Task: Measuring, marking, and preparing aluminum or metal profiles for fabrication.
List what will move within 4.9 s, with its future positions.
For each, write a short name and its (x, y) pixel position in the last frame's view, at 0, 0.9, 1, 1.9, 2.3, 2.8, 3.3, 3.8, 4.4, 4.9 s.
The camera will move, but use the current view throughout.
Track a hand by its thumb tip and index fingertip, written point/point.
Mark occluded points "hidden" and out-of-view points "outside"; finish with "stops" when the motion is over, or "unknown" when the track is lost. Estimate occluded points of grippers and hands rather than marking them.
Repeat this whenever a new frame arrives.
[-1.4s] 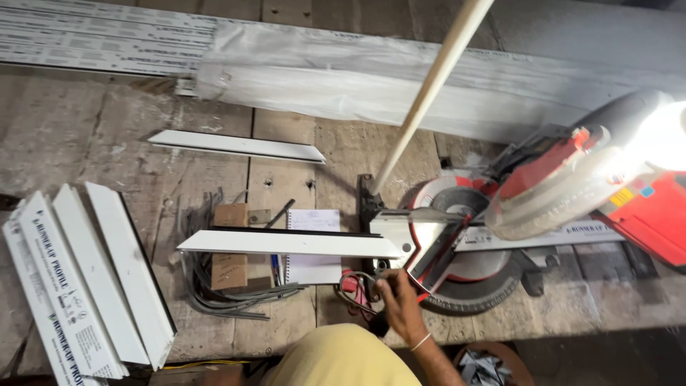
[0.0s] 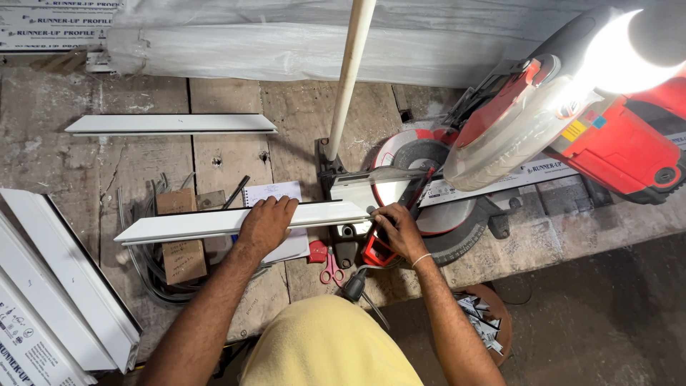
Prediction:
white mitered profile: (244, 222) (245, 220) (244, 220) (245, 219) (246, 219) (249, 215) (257, 215) (254, 212) (263, 214) (262, 214)
grey rubber gasket strip: (367, 241) (368, 246) (372, 238) (369, 221) (359, 218) (331, 218) (293, 222) (287, 218) (295, 220) (294, 221)
left hand: (286, 231)/(289, 205) (286, 228)/(289, 206) (285, 229)/(288, 207) (284, 229)/(286, 204) (285, 228)/(288, 202) (285, 218)/(290, 204) (287, 216)/(291, 203) (291, 211)/(292, 200) stops
right hand: (375, 217)/(374, 216) (369, 222)/(366, 206) (373, 221)/(375, 208) (328, 249)/(336, 240) (298, 254)/(309, 243) (323, 248)/(335, 241) (285, 257)/(292, 246) (284, 252)/(297, 247) (294, 251)/(307, 249) (292, 253)/(307, 250)

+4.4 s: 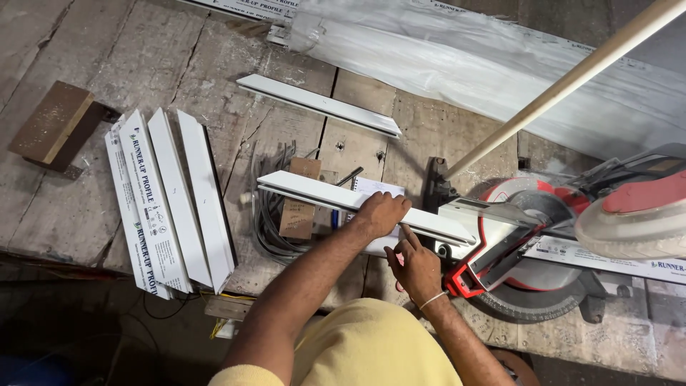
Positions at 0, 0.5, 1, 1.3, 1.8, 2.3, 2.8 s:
grey rubber gasket strip: hidden hidden hidden (332, 252) (336, 251) (360, 248) (428, 265)
left hand: (392, 216)/(397, 207) (392, 216)/(397, 207) (353, 253)/(346, 234) (308, 286)/(302, 271) (334, 265)/(333, 247) (352, 261)/(348, 258) (421, 284)/(413, 270)
right hand: (388, 251)/(401, 254) (386, 252)/(400, 255) (397, 271)/(401, 263) (366, 259)/(362, 248) (350, 256)/(348, 251) (373, 256)/(372, 239) (439, 260)/(438, 253)

